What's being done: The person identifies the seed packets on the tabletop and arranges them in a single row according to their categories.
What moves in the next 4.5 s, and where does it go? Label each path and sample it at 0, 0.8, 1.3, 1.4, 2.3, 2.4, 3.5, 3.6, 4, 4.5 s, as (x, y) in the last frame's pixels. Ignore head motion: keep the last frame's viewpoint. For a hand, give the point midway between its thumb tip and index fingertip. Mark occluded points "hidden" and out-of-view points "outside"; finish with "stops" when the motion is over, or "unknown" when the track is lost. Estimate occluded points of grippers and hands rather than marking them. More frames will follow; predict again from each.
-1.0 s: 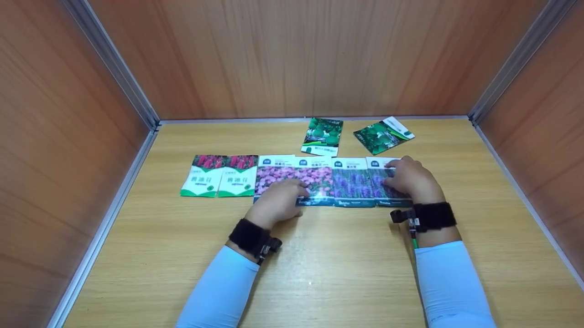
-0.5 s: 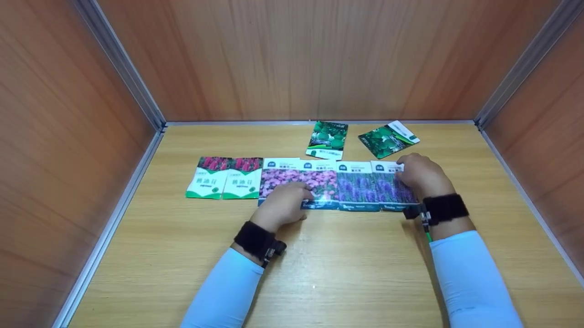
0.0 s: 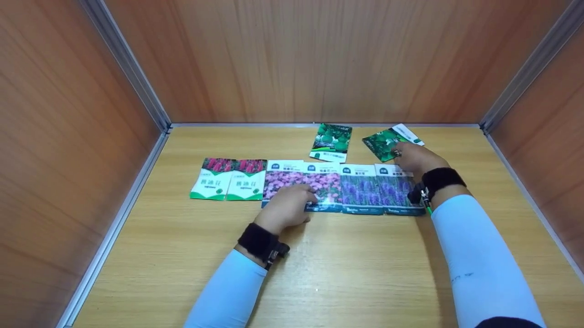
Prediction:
green leafy-plant seed packet: (393, 143) (436, 151) (443, 170) (445, 176) (439, 191) stops
green leafy-plant seed packet: (331, 143) (331, 143) (331, 143) (331, 143) (331, 143) (331, 143) (331, 143) (331, 143) (330, 140) (363, 137)
right hand: (390, 156) (421, 161) (429, 176) (427, 177) (420, 193) (419, 193) (351, 167) (340, 163) (322, 161) (356, 155)

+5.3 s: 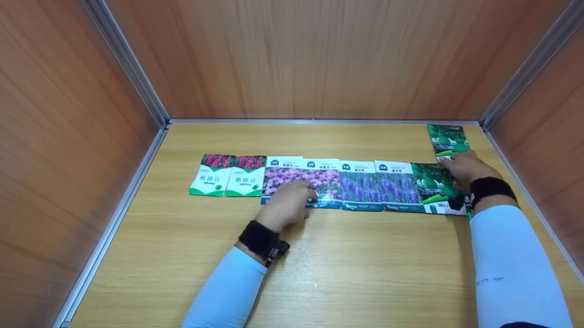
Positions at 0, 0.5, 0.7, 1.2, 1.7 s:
green leafy-plant seed packet: (450, 143) (468, 150) (468, 148) (477, 152) hidden
right hand: (444, 159) (456, 170) (452, 171) (464, 167) unknown

